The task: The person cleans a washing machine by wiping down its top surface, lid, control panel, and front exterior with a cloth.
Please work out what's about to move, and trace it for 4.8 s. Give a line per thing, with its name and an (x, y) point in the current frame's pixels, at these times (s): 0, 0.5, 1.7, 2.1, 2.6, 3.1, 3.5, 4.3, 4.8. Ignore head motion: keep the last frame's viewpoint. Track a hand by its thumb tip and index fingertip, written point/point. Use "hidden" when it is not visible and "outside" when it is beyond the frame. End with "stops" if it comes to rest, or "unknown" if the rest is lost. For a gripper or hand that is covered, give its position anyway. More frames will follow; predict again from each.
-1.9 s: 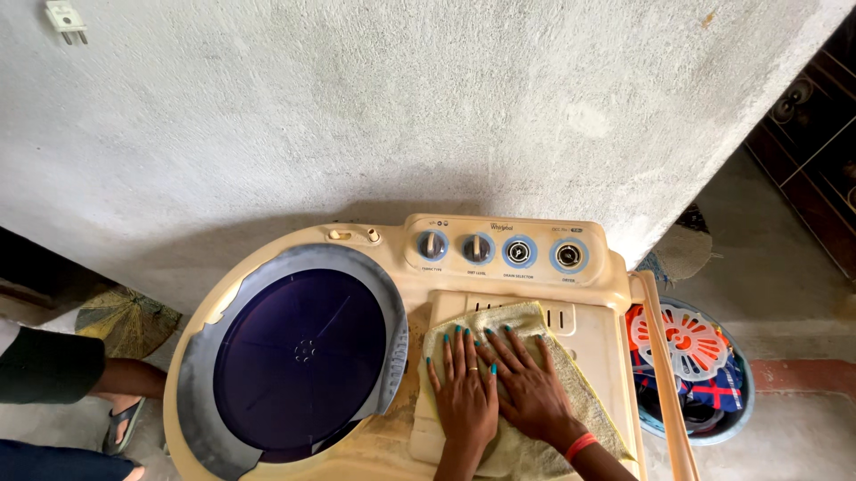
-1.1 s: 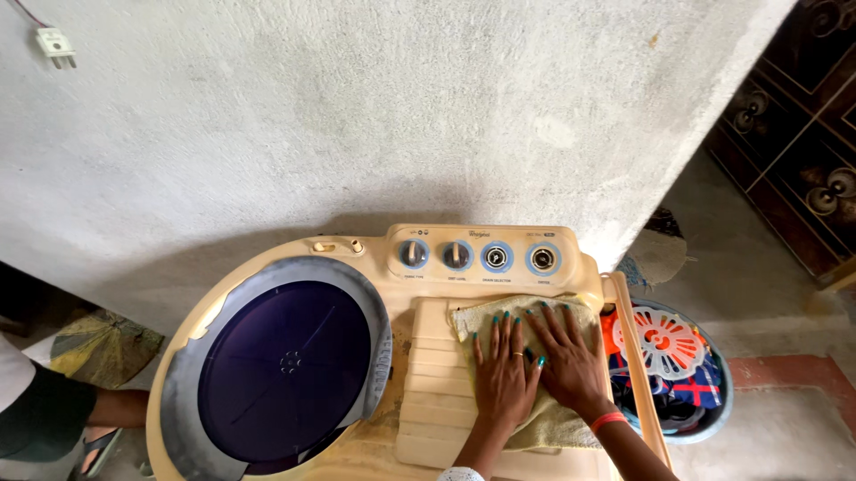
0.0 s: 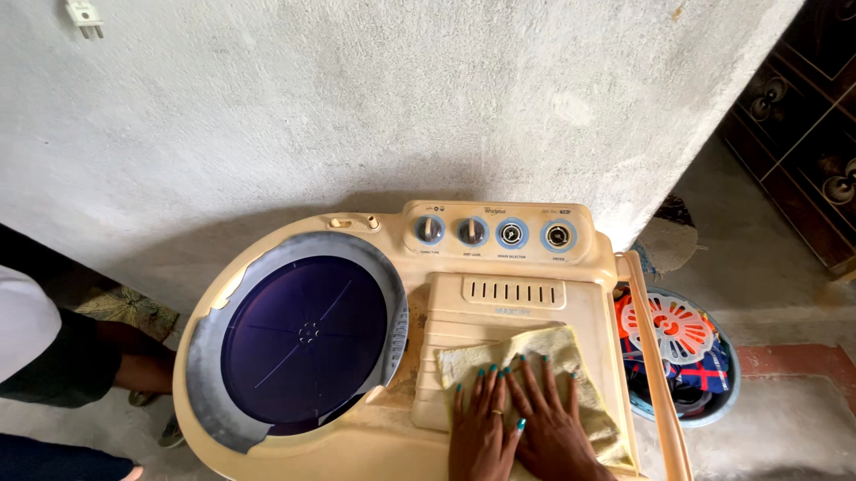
pale yellow cleaning cloth: (524, 394) (494, 373) (544, 329) (535, 374) (500, 382) (493, 344) (536, 340) (485, 379) (458, 389)
left hand: (520, 424)/(498, 374) (465, 410)/(437, 362) (468, 407)/(437, 363) (466, 412)/(435, 365) (464, 408)/(439, 362) (462, 405)/(433, 362) (467, 405)/(435, 364) (461, 409)/(434, 362) (457, 416)/(433, 371)
right hand: (510, 438)/(513, 374) (456, 388)/(454, 338) (540, 321)/(546, 283) (507, 385)/(510, 340) (465, 408)/(460, 361) (469, 346)/(467, 304) (529, 338)/(533, 297) (464, 411)/(467, 359) (437, 422)/(436, 369)

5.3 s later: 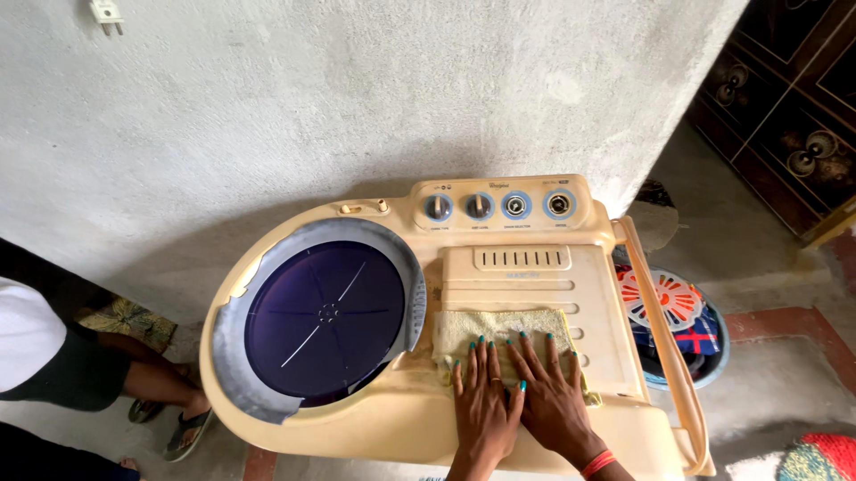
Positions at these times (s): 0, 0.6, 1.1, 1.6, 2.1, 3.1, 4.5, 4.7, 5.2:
pale yellow cleaning cloth: (510, 355) (568, 392) (557, 416) (516, 420) (570, 411) (482, 414) (473, 422) (480, 417) (476, 403)
left hand: (520, 383)/(487, 343) (596, 431)/(556, 404) (567, 426)/(535, 377) (505, 436)/(487, 395) (568, 417)/(538, 373) (466, 424)/(450, 371) (462, 420)/(438, 379) (470, 416)/(443, 374) (468, 415)/(448, 366)
right hand: (512, 393)/(510, 340) (592, 443)/(593, 395) (539, 431)/(547, 377) (510, 437)/(507, 382) (573, 415)/(575, 370) (476, 422)/(496, 376) (472, 434)/(474, 385) (480, 430)/(482, 378) (477, 431)/(479, 371)

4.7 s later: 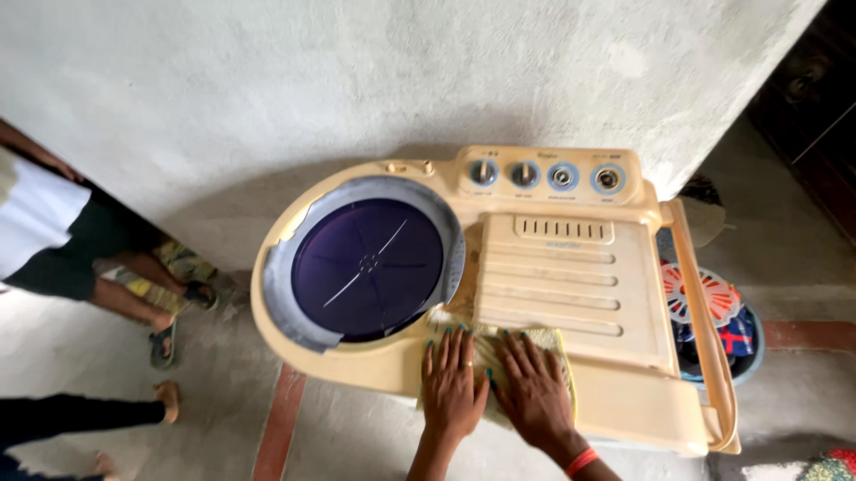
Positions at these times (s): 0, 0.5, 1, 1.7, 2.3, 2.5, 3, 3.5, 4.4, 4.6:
pale yellow cleaning cloth: (498, 374) (495, 360) (493, 369) (500, 374) (506, 344) (508, 342) (489, 353) (452, 370) (566, 366) (573, 389)
left hand: (488, 372)/(465, 331) (485, 371)/(471, 324) (481, 380)/(465, 332) (479, 362)/(457, 324) (473, 331)/(454, 293) (479, 333)/(459, 292) (462, 339)/(443, 333) (430, 357)/(423, 337) (559, 353)/(547, 330) (567, 378)/(560, 345)
right hand: (496, 386)/(502, 339) (493, 386)/(501, 331) (485, 388)/(499, 344) (498, 365)/(515, 341) (506, 341)/(511, 326) (511, 335)/(512, 315) (500, 344)/(523, 355) (452, 366)/(462, 359) (579, 368)/(580, 348) (577, 401)/(597, 374)

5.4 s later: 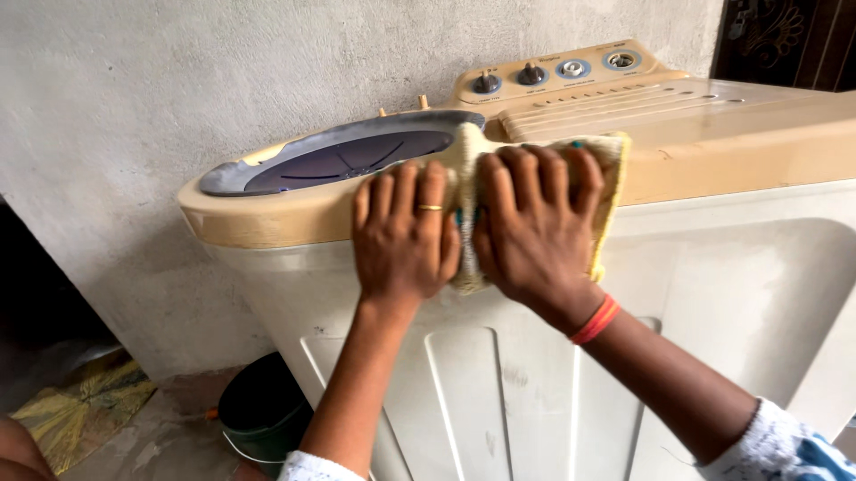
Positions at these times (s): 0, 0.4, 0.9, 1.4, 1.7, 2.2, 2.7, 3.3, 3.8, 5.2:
pale yellow cleaning cloth: (495, 207) (444, 269) (514, 234) (527, 278) (531, 351) (548, 378) (614, 268) (632, 351) (648, 392) (739, 405)
left hand: (453, 212)/(434, 162) (423, 300)/(394, 260) (496, 248)/(474, 178) (511, 279)/(487, 224) (515, 355)/(493, 305) (522, 386)/(495, 339) (595, 286)/(576, 230) (607, 356)/(601, 311) (631, 412)/(621, 363) (718, 400)/(730, 357)
right hand: (481, 216)/(495, 152) (442, 299)/(419, 254) (501, 274)/(502, 214) (517, 307)/(516, 250) (522, 376)/(518, 327) (540, 405)/(523, 361) (617, 292)/(615, 239) (632, 366)/(645, 316) (653, 415)/(645, 379) (727, 414)/(770, 359)

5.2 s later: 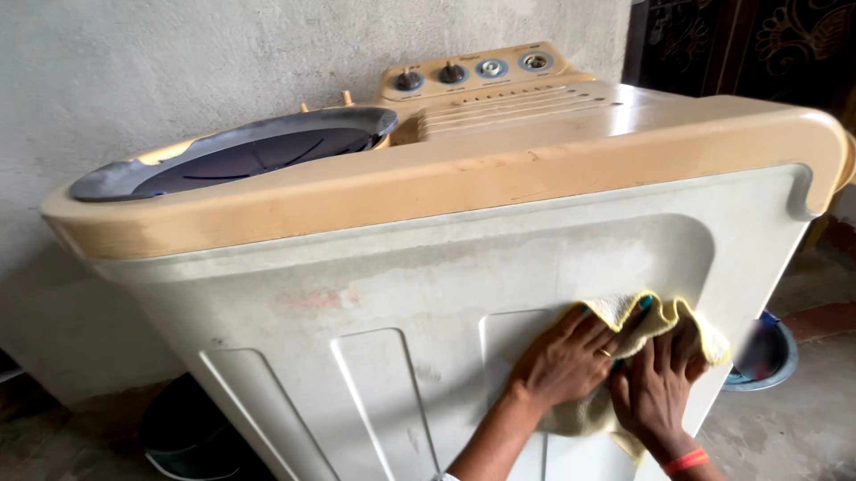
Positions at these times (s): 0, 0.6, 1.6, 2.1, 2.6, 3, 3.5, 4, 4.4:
pale yellow cleaning cloth: (626, 363) (509, 277) (405, 316) (344, 255) (335, 325) (279, 308) (246, 253) (199, 280) (300, 306)
left hand: (610, 360)/(621, 319) (490, 261)/(497, 210) (378, 311)/(332, 269) (315, 233)/(261, 179) (316, 311)/(258, 277) (306, 257)/(211, 245) (270, 208)/(204, 150) (109, 228)/(45, 205) (268, 230)/(188, 252)
right hand: (617, 372)/(650, 318) (501, 276)/(520, 207) (399, 309)/(386, 255) (323, 246)/(304, 191) (320, 328)/(283, 281) (334, 274)/(311, 230) (323, 194)/(318, 138) (326, 195)/(319, 147) (328, 191)/(324, 139)

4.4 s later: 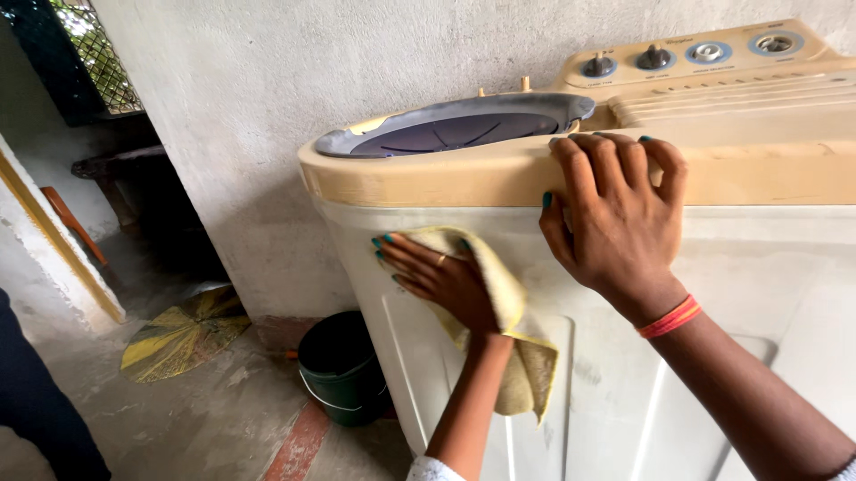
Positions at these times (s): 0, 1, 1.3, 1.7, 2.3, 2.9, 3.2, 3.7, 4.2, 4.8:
pale yellow cleaning cloth: (479, 307) (398, 248) (415, 287) (456, 332) (505, 255) (562, 251) (538, 249) (509, 285) (528, 351) (587, 310)
left hand: (463, 228)/(391, 238) (397, 166)/(374, 146) (390, 208)/(322, 200) (455, 266)/(380, 254) (558, 128)/(539, 83) (549, 155)/(540, 110) (548, 173)/(531, 146) (542, 264)/(501, 205) (551, 344)/(510, 278) (588, 268)/(560, 191)
right hand: (553, 197)/(564, 143) (567, 199)/(571, 148) (565, 203)/(566, 152) (564, 206)/(571, 152) (550, 225)/(598, 145) (597, 93)/(617, 123) (586, 124)/(588, 101) (538, 273)/(528, 209) (547, 343)/(537, 287) (664, 244)/(618, 194)

